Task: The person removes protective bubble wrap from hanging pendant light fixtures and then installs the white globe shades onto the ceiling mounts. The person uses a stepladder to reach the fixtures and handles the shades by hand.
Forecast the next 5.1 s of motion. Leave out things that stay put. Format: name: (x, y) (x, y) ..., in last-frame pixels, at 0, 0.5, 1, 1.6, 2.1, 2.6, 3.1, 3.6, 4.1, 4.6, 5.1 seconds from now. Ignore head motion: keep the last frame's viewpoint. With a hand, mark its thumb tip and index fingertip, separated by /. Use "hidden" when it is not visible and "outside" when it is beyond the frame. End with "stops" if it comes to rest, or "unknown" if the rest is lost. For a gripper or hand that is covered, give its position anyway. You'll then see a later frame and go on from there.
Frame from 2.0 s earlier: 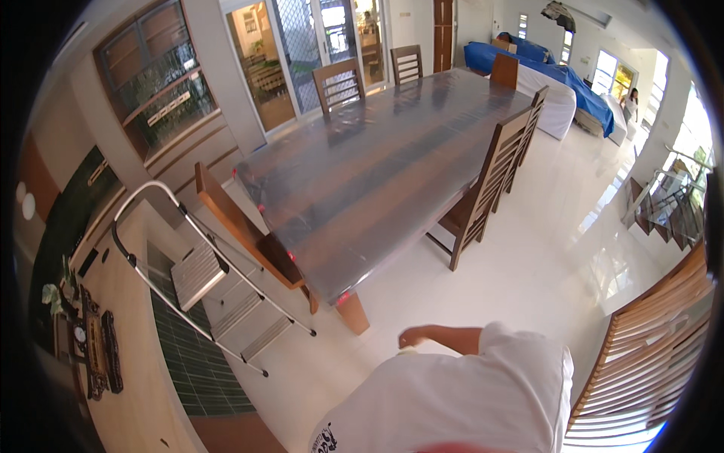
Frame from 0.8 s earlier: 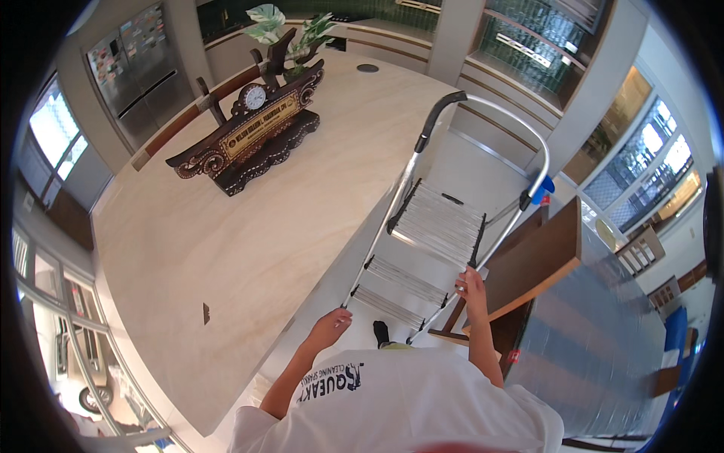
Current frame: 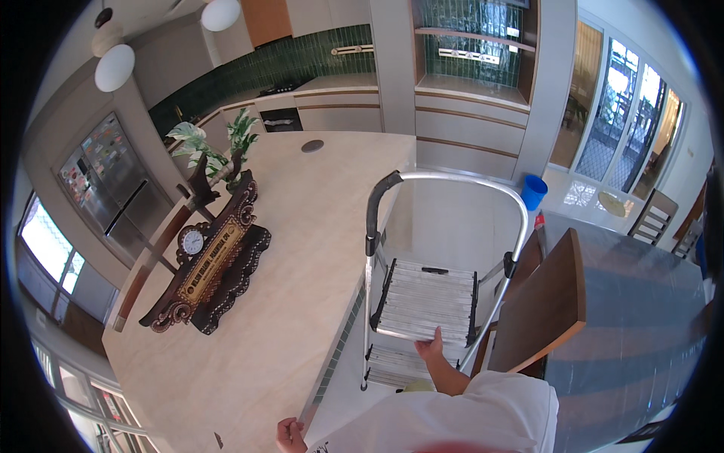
aluminium stepladder: (428, 300) (428, 307) (429, 301) (429, 301) (354, 367) (379, 400) stops
large yellowish bubble wrap bundle: hidden hidden (328, 448) (328, 448) (328, 448) (328, 448) (328, 448) (336, 451) outside outside outside
left hand: (292, 423)/(292, 419) (271, 438)/(270, 436) (267, 408)/(261, 407) outside outside (416, 438)/(433, 437) (414, 418)/(427, 409) outside outside outside outside
right hand: (439, 326)/(424, 330) (435, 337)/(420, 344) (432, 334)/(418, 343) (426, 380)/(432, 382) (343, 434)/(346, 428) (319, 438)/(318, 421) (314, 418)/(317, 400) (314, 417)/(312, 413) (321, 450)/(324, 446) outside outside

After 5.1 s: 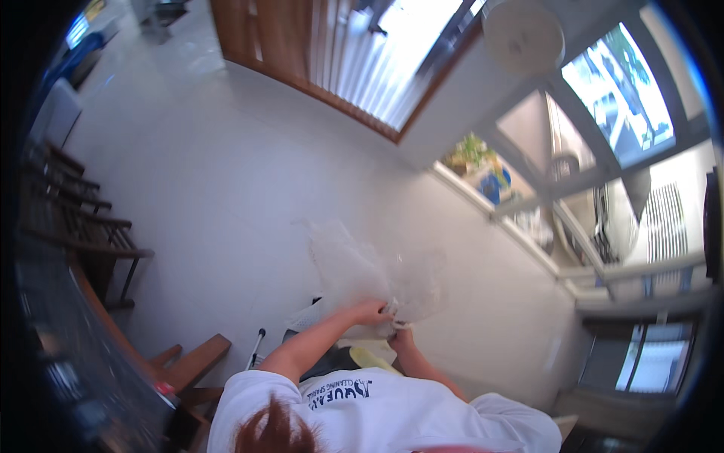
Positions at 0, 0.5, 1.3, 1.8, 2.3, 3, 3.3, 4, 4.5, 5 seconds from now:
large yellowish bubble wrap bundle: (373, 277) (329, 185) (221, 123) (181, 101) (154, 87) (128, 76) (125, 67) (121, 57) (116, 51) (113, 48)
left hand: (392, 319)/(384, 312) (285, 239)/(284, 224) (153, 203)/(155, 207) (165, 278)/(169, 284) (99, 180)/(101, 186) (100, 201)/(103, 208) (85, 172)/(87, 177) (75, 138)/(76, 142) (66, 133)/(66, 138) (67, 100)/(67, 103)
right hand: (396, 315)/(391, 310) (341, 239)/(340, 227) (232, 116)/(232, 118) (183, 92)/(184, 95) (149, 74)/(149, 76) (125, 67)/(126, 69) (122, 57)/(123, 59) (117, 49)/(119, 51) (109, 47)/(112, 47) (107, 46)/(109, 47)

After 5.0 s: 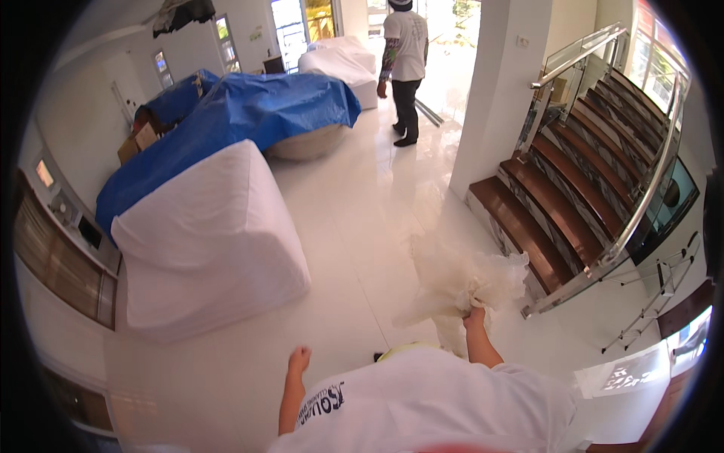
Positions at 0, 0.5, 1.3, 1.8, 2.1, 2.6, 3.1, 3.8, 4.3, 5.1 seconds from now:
large yellowish bubble wrap bundle: (464, 283) (454, 234) (465, 212) (469, 189) (468, 179) (467, 178) (459, 177) (437, 171) (408, 150) (412, 139)
left hand: (309, 350)/(305, 351) (289, 318)/(288, 324) (334, 214)/(330, 220) (348, 173)/(345, 179) (371, 154)/(367, 158) (371, 135)/(370, 139) (388, 116)/(385, 119) (451, 120)/(449, 123) (466, 137)/(466, 140) (470, 161)/(469, 163)
right hand: (473, 294)/(472, 293) (457, 250)/(458, 251) (459, 224)/(463, 226) (464, 198)/(466, 203) (465, 185)/(466, 192) (464, 179)/(463, 189) (462, 175)/(461, 185) (437, 166)/(435, 176) (404, 133)/(401, 144) (409, 115)/(404, 124)

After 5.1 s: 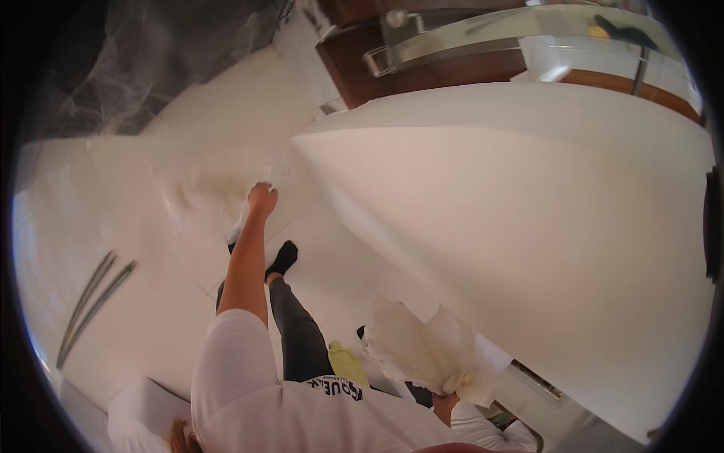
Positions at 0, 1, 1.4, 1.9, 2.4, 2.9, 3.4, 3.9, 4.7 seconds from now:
large yellowish bubble wrap bundle: (430, 351) (427, 349) (453, 332) (402, 341) (336, 347) outside outside hidden outside
thin clear plastic sheet: (221, 195) (239, 231) (234, 260) (215, 359) (203, 396) (182, 408) (142, 395) (196, 448) outside
left hand: (274, 189)/(268, 187) (234, 211)/(228, 210) (199, 259)/(190, 242) (155, 406)/(177, 388) (151, 423)/(155, 398) (135, 424)/(127, 391) (127, 417)/(129, 384) outside/(167, 448) unknown
right hand: (458, 384)/(456, 375) (433, 369)/(431, 363) (441, 342)/(437, 333) (361, 346)/(349, 333) (359, 369)/(351, 354) outside/(403, 443) outside unknown

